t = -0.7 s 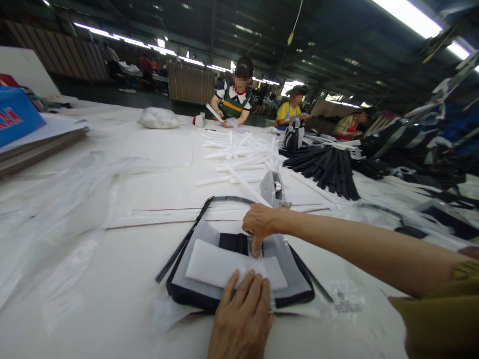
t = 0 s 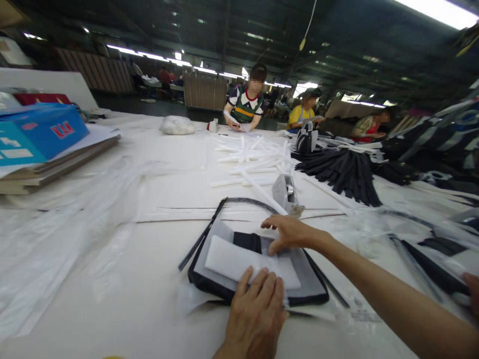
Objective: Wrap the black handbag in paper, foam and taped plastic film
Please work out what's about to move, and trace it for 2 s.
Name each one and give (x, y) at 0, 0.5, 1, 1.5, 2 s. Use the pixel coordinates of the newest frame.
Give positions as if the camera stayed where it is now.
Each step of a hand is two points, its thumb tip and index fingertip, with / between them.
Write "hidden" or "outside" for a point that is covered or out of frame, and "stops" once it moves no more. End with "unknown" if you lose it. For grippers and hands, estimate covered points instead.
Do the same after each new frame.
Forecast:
black handbag wrapped in paper and foam: (254, 261) (250, 261) (260, 295) (269, 299) (272, 302)
left hand: (288, 303)/(284, 280) (268, 296)/(275, 283) outside/(233, 308) outside/(235, 319) outside/(234, 338)
right hand: (271, 254)/(262, 229) (279, 284)/(269, 278) (299, 307)/(289, 302) outside/(236, 329) outside/(231, 335)

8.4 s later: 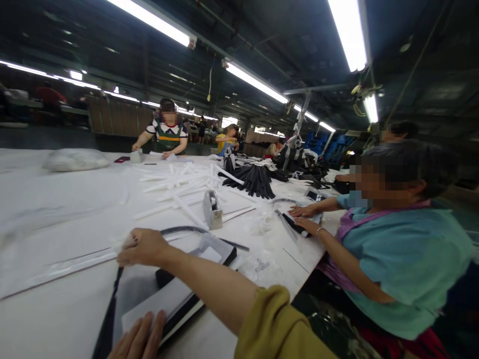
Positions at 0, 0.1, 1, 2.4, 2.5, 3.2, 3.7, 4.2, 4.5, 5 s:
black handbag wrapped in paper and foam: (174, 289) (174, 289) (174, 289) (188, 292) (188, 293) (189, 294) (189, 292) (187, 298) (191, 293) (191, 292)
clear plastic film strip: (121, 249) (124, 252) (140, 270) outside outside outside outside outside outside outside

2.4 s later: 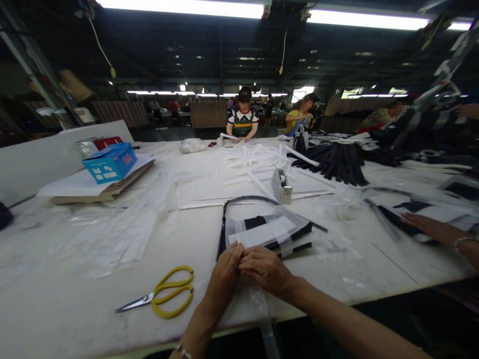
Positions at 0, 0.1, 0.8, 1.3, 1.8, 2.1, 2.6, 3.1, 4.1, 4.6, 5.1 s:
clear plastic film strip: (257, 291) (258, 293) (259, 300) (249, 302) (258, 296) (257, 297) (261, 309) (258, 310) (251, 302) (250, 305) (250, 299)
left hand: (235, 262)/(243, 249) (236, 263)/(245, 250) (237, 260)/(247, 252) (243, 260)/(251, 253) (237, 248)/(250, 256) (246, 260)/(251, 260) (237, 267)/(246, 253) (233, 266)/(245, 252) (233, 263)/(245, 253) (239, 261)/(245, 249) (243, 259)/(249, 257)
right hand: (245, 270)/(240, 271) (251, 277)/(245, 275) (261, 299)/(252, 304) (250, 338)/(242, 340) (265, 325)/(263, 335) (267, 351)/(260, 354) (253, 265)/(243, 266) (254, 276)/(251, 285) (254, 265)/(249, 258) (249, 258)/(247, 255) (267, 323)/(254, 312)

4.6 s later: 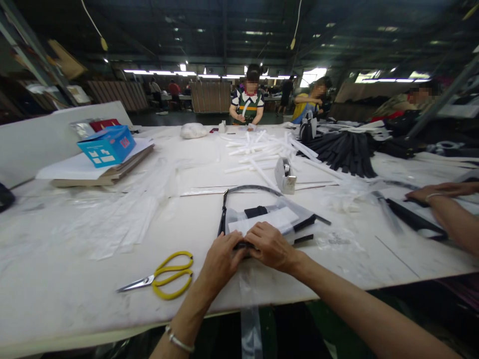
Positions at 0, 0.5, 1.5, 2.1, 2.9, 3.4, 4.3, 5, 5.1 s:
clear plastic film strip: (248, 291) (248, 286) (247, 245) (242, 231) (241, 230) (241, 225) (244, 222) (249, 230) (249, 229)
left hand: (238, 250)/(245, 238) (242, 248)/(248, 246) (240, 262)/(249, 253) (236, 237)/(238, 231) (244, 238)/(245, 242) (246, 239)/(248, 241) (249, 236)/(252, 229) (252, 238)/(241, 223) (253, 239)/(240, 223)
right hand: (249, 247)/(246, 244) (264, 310)/(252, 299) (251, 238)/(245, 240) (244, 221)/(245, 222) (245, 220)/(244, 220) (255, 200)/(252, 202) (273, 232)/(269, 215) (246, 213)/(246, 213) (249, 212)/(249, 211)

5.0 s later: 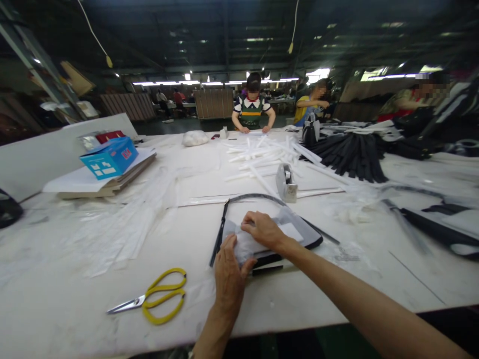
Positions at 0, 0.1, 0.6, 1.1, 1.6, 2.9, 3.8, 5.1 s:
clear plastic film strip: (245, 245) (245, 245) (241, 275) (243, 279) (246, 277) (245, 313) (238, 319) (242, 259)
left hand: (249, 254)/(236, 238) (250, 255)/(236, 237) (231, 251)/(240, 245) (231, 274)/(241, 249) (232, 272)/(247, 251) (237, 263)/(243, 250) (238, 270)/(244, 266) (239, 268)/(242, 269)
right hand: (243, 226)/(243, 226) (245, 225)/(245, 224) outside (268, 273)/(241, 259) (256, 279)/(247, 280) (242, 261)/(241, 264) (237, 335)/(228, 328) (247, 251)/(239, 254)

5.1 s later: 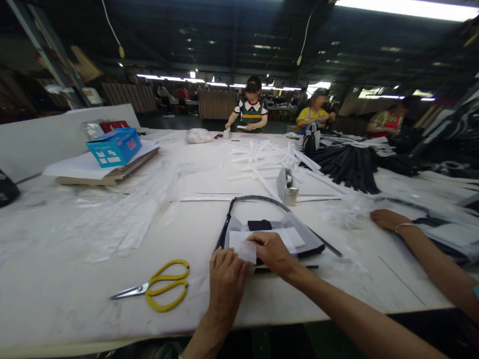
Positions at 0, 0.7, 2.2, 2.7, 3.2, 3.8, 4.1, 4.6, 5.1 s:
clear plastic film strip: (248, 252) (246, 239) (246, 232) (246, 232) (246, 232) (246, 232) (246, 232) (246, 232) (247, 238)
small piece of clear tape: hidden hidden (292, 181) (291, 203) (242, 225) (243, 226) (243, 223) (243, 223) hidden
left hand: (242, 261)/(245, 263) (241, 252)/(247, 246) unknown
right hand: (251, 246)/(243, 248) (247, 229)/(247, 229) (291, 177)/(293, 182) (291, 201)/(297, 204) (246, 230)/(248, 228) (243, 229)/(243, 221) (240, 214)/(241, 215) (239, 223)/(235, 219) (272, 227)/(267, 222)

